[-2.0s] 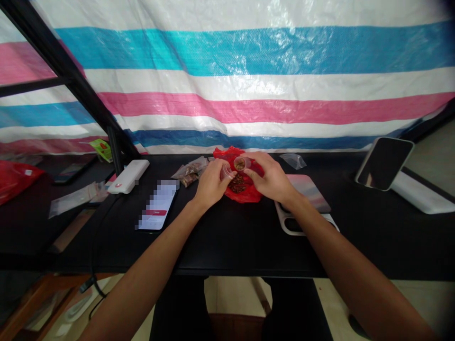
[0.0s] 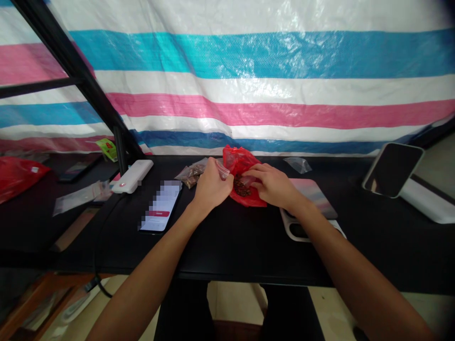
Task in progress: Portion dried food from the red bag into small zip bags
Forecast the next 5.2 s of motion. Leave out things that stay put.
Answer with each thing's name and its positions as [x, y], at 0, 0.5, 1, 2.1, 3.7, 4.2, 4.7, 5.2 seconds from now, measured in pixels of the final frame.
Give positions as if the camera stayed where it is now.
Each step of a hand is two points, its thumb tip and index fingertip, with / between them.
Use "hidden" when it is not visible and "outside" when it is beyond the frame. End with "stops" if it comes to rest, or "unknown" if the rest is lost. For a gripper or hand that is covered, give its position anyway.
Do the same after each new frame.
small clear scoop cup: [247, 180] [248, 186] [248, 185] [241, 168] [246, 181] [246, 182] [247, 175] [246, 169]
small clear zip bag: [223, 171] [222, 173] [222, 175] [233, 178] [224, 182] [225, 183] [220, 170] [223, 171]
right hand: [254, 182]/[241, 178] [253, 190]/[244, 185] [249, 190]/[245, 181] [251, 172]/[239, 165] [247, 185]/[245, 177] [246, 187]/[244, 180] [247, 179]/[247, 173] [245, 173]/[245, 161]

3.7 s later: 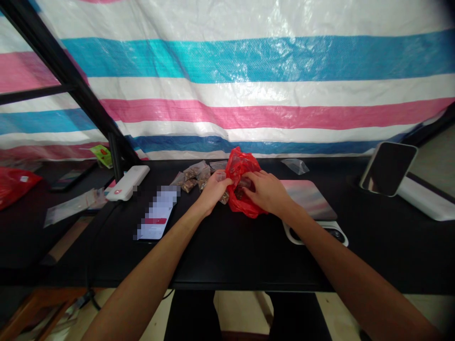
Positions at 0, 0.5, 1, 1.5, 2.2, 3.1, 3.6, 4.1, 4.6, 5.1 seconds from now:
small clear scoop cup: [245, 184] [244, 185] [245, 177] [244, 171] [234, 177] [242, 185] [242, 185] stops
small clear zip bag: [222, 186] [223, 186] [217, 174] [221, 174] [229, 181] [221, 183] stops
left hand: [232, 181]/[232, 175] [233, 182]/[234, 176] [226, 170]/[219, 164] [234, 174]/[223, 166] [242, 184]/[236, 173] [231, 185]/[225, 176] [230, 181]/[226, 175] [230, 175]/[226, 171] [235, 177]/[231, 174] [234, 177]/[231, 173]
right hand: [245, 188]/[243, 179] [244, 190]/[242, 183] [245, 182]/[245, 175] [243, 175]/[242, 164] [244, 179]/[230, 172] [244, 190]/[243, 185] [245, 190]/[242, 183] [242, 190]/[246, 183] [246, 185]/[244, 179] [243, 188]/[245, 181]

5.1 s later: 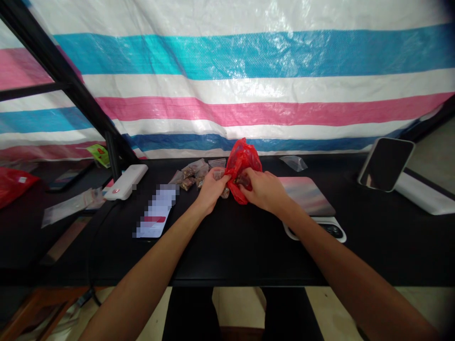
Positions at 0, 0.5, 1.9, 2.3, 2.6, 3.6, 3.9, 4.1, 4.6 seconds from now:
small clear scoop cup: [242, 180] [245, 169] [242, 179] [243, 182] [243, 178] [233, 172] [247, 165] [241, 179] [242, 177]
small clear zip bag: [221, 182] [218, 172] [219, 180] [220, 183] [218, 183] [226, 179] [211, 171] [209, 167] [234, 172]
left hand: [232, 175]/[229, 171] [228, 169]/[224, 164] [228, 182]/[221, 170] [226, 177]/[220, 170] [227, 175]/[222, 171] [242, 183]/[231, 174] [224, 172]/[210, 162] [221, 170]/[206, 157] [241, 182]/[233, 156]
right hand: [241, 186]/[243, 180] [243, 175]/[245, 165] [244, 184]/[239, 176] [245, 187]/[241, 178] [242, 185]/[242, 177] [241, 176]/[230, 168] [250, 173]/[245, 161] [243, 182]/[237, 165] [234, 184]/[234, 170]

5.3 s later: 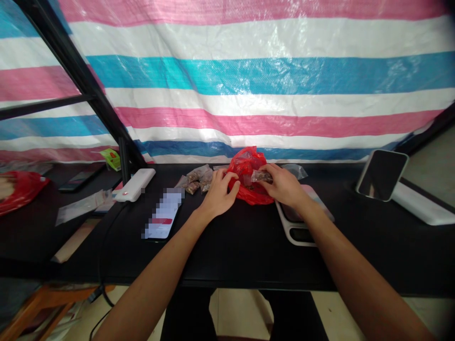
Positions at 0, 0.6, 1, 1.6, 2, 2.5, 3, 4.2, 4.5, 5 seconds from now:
small clear zip bag: [262, 176] [260, 179] [277, 187] [305, 200] [305, 200] [303, 197] [281, 187] [300, 195] stops

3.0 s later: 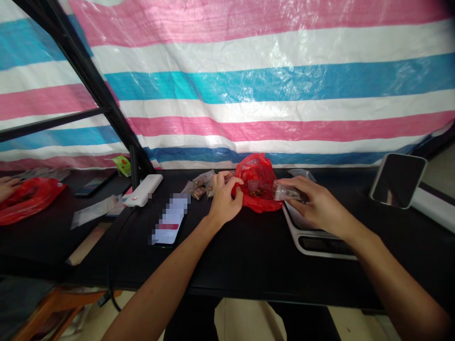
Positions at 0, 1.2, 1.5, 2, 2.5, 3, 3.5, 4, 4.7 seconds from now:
small clear zip bag: [287, 193] [307, 201] [305, 201] [305, 200] [305, 200] [269, 185] [250, 197] [248, 196] [240, 192]
left hand: [236, 189]/[242, 185] [236, 189]/[242, 185] [235, 188]/[241, 184] [236, 189]/[242, 184] [236, 190]/[242, 185] [263, 203]/[255, 179] [259, 201]/[256, 187] [260, 202]/[255, 185] [253, 194]/[237, 181]
right hand: [285, 197]/[276, 183] [286, 190]/[288, 185] [285, 193]/[287, 186] unknown

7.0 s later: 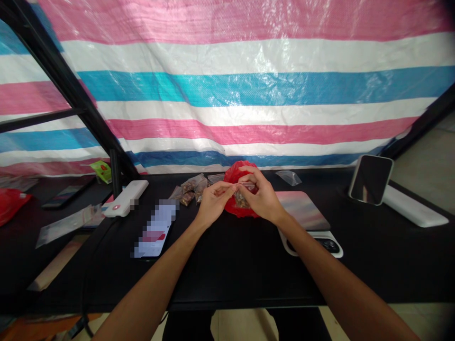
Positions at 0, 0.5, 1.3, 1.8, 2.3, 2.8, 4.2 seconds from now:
small clear zip bag: [241, 197] [238, 197] [200, 184] [198, 187] [189, 192] stops
small clear zip bag: [289, 177] [289, 177] [290, 175] [284, 155] [217, 182] [233, 186] [218, 185]
left hand: [238, 188]/[237, 188] [236, 185]/[235, 188] [201, 187]/[195, 174] [205, 180]/[204, 175] [221, 176]/[222, 172] [232, 189]/[238, 188] [226, 202]/[223, 185]
right hand: [238, 185]/[239, 171] [236, 186]/[237, 174] [294, 166]/[294, 162] [286, 162]/[286, 150] [234, 196]/[223, 189] [244, 182]/[239, 180] [253, 196]/[245, 189]

